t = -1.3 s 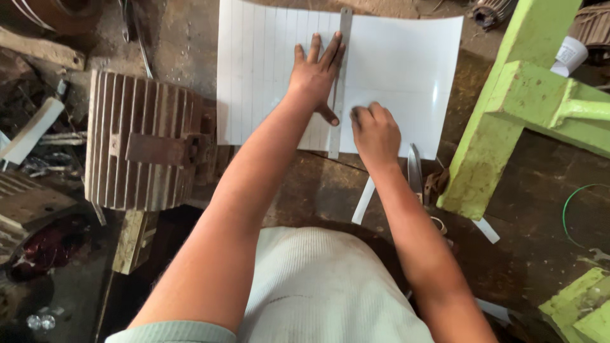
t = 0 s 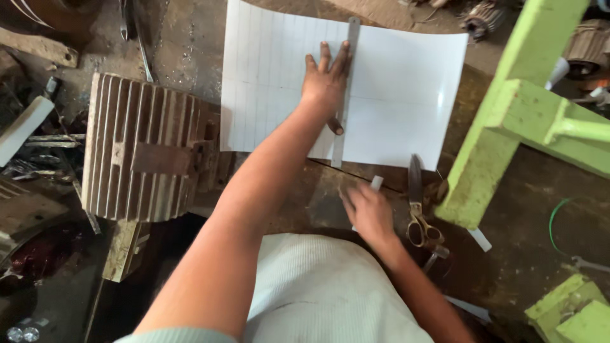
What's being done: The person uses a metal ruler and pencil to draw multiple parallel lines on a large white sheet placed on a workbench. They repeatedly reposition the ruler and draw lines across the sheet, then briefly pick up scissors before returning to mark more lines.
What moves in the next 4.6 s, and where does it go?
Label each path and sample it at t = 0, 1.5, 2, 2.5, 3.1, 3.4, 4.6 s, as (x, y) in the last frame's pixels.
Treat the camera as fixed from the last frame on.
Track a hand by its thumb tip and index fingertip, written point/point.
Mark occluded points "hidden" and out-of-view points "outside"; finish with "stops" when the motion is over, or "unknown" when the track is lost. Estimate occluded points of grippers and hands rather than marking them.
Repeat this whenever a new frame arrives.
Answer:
metal ruler: (345, 92) (324, 194) (296, 193) (287, 196) (287, 196) (287, 196) (216, 220)
short dark pencil: (345, 198) hidden hidden (305, 235) (338, 214) (332, 232) hidden
left hand: (333, 135)/(348, 52) (296, 220)/(318, 201) (274, 206)/(296, 195) (262, 255)/(263, 226) (52, 273)/(61, 280) (111, 261)/(105, 255) (196, 252)/(194, 242)
right hand: (345, 195)/(348, 187) (465, 224)/(480, 224) (494, 235)/(511, 237) (296, 233)/(299, 222) (327, 216)/(331, 203) (320, 235)/(324, 218) (379, 203)/(391, 197)

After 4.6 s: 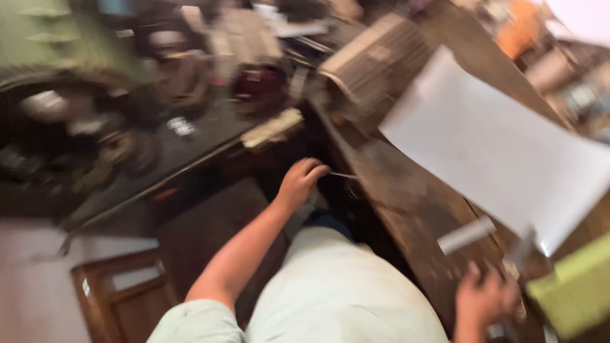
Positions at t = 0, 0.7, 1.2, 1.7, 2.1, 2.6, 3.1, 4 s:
metal ruler: (335, 173) (217, 96) (211, 122) stops
large white lined sheet: (496, 152) (496, 152) (496, 152) (517, 175) (511, 175) (501, 168) stops
brass-handled scissors: (513, 270) (513, 270) (513, 270) (503, 263) (455, 276) (452, 249) (453, 236) (447, 228)
left hand: (317, 176)/(322, 168) (225, 112)/(215, 98) (429, 167)/(438, 149) (443, 161)/(458, 139) (437, 136)/(450, 117) (441, 144)/(454, 124) (444, 137)/(458, 118) (446, 135)/(456, 117)
right hand: (472, 260)/(486, 264) (487, 260)/(510, 262) (512, 299)/(535, 304) (485, 250)/(504, 262) (458, 290)/(454, 291) (439, 262)/(421, 265) (433, 246)/(421, 253) (425, 237)/(415, 244)

